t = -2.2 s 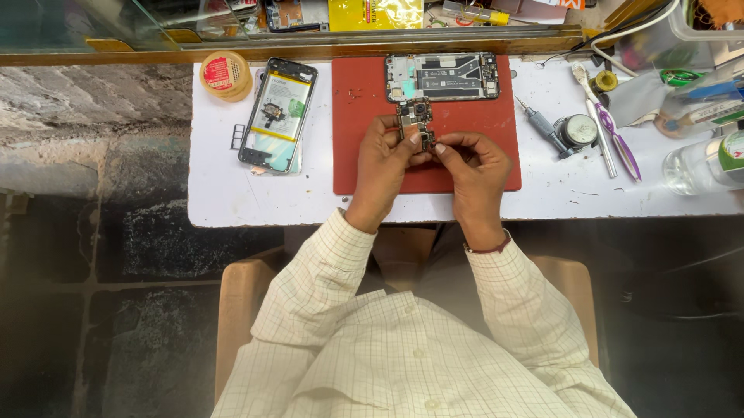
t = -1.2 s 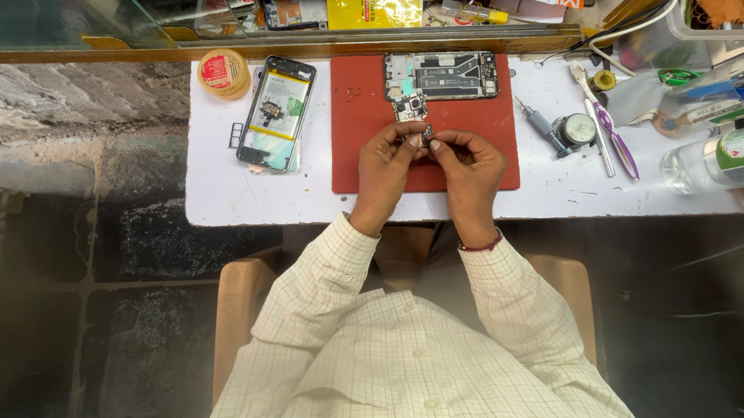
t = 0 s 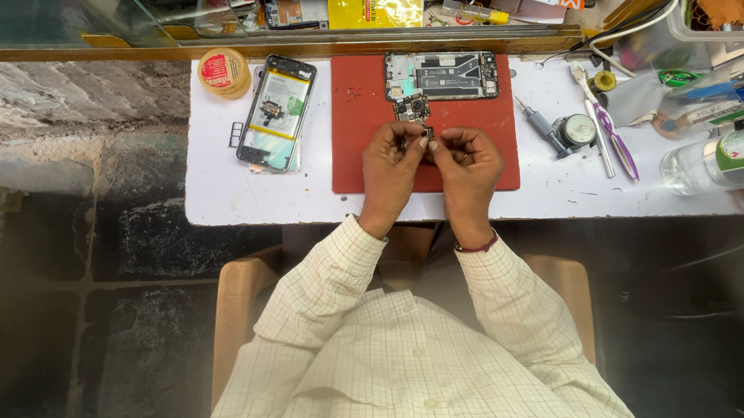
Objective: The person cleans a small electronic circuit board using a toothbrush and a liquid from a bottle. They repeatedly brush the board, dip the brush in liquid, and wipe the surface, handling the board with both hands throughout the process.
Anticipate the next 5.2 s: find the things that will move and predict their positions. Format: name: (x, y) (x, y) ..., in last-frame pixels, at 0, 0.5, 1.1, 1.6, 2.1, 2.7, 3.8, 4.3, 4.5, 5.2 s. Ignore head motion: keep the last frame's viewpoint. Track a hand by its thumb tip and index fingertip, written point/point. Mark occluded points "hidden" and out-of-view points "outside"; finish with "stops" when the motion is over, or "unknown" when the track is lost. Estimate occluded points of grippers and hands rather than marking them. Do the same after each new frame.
left hand: (424, 138)/(422, 130) (420, 138)/(412, 123) (417, 135)/(424, 123) (426, 147)/(429, 134) (419, 138)/(425, 125) (421, 139)/(428, 129) (420, 138)/(407, 124) (422, 137)/(415, 127) (422, 138)/(414, 127) (420, 135)/(416, 121)

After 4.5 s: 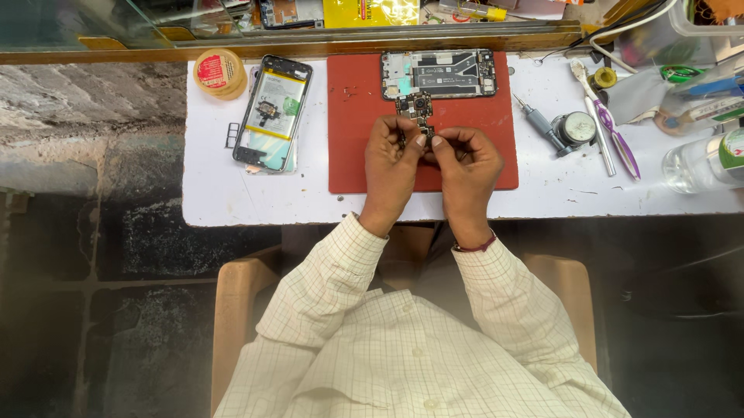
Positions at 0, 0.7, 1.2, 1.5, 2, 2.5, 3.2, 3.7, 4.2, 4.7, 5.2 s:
small phone circuit board: (415, 121) (415, 125) (427, 129) (429, 123) (433, 137) (429, 128) (428, 125) (423, 135) (431, 147) (430, 142) (421, 132)
left hand: (421, 137)/(412, 126) (419, 134)/(415, 119) (422, 139)/(425, 123) (424, 144)/(430, 122) (419, 134)/(429, 128) (418, 137)/(429, 127) (423, 142)/(430, 129) (425, 144)/(431, 136) (428, 144)/(435, 135) (414, 132)/(430, 135) (416, 148)/(417, 136)
right hand: (437, 138)/(440, 134) (432, 146)/(429, 134) (453, 141)/(455, 134) (446, 146)/(447, 136) (447, 144)/(448, 134) (444, 148)/(446, 137) (444, 153)/(441, 143) (439, 155)/(443, 146) (441, 150)/(447, 145) (438, 148)/(445, 142) (439, 154)/(442, 143)

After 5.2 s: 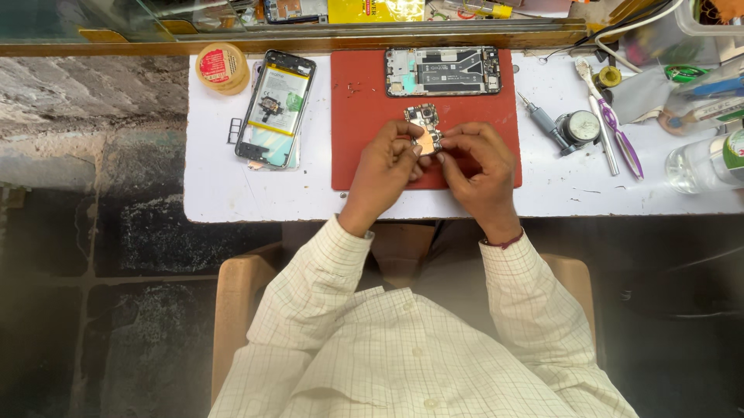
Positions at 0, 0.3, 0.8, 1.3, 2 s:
left hand: (420, 147)/(421, 134) (413, 147)/(411, 133) (430, 169)/(423, 147) (424, 173)/(417, 152) (425, 152)/(417, 100)
right hand: (443, 153)/(445, 141) (454, 146)/(449, 139) (456, 144)/(450, 137) (457, 142)/(451, 136) (457, 138)/(454, 132)

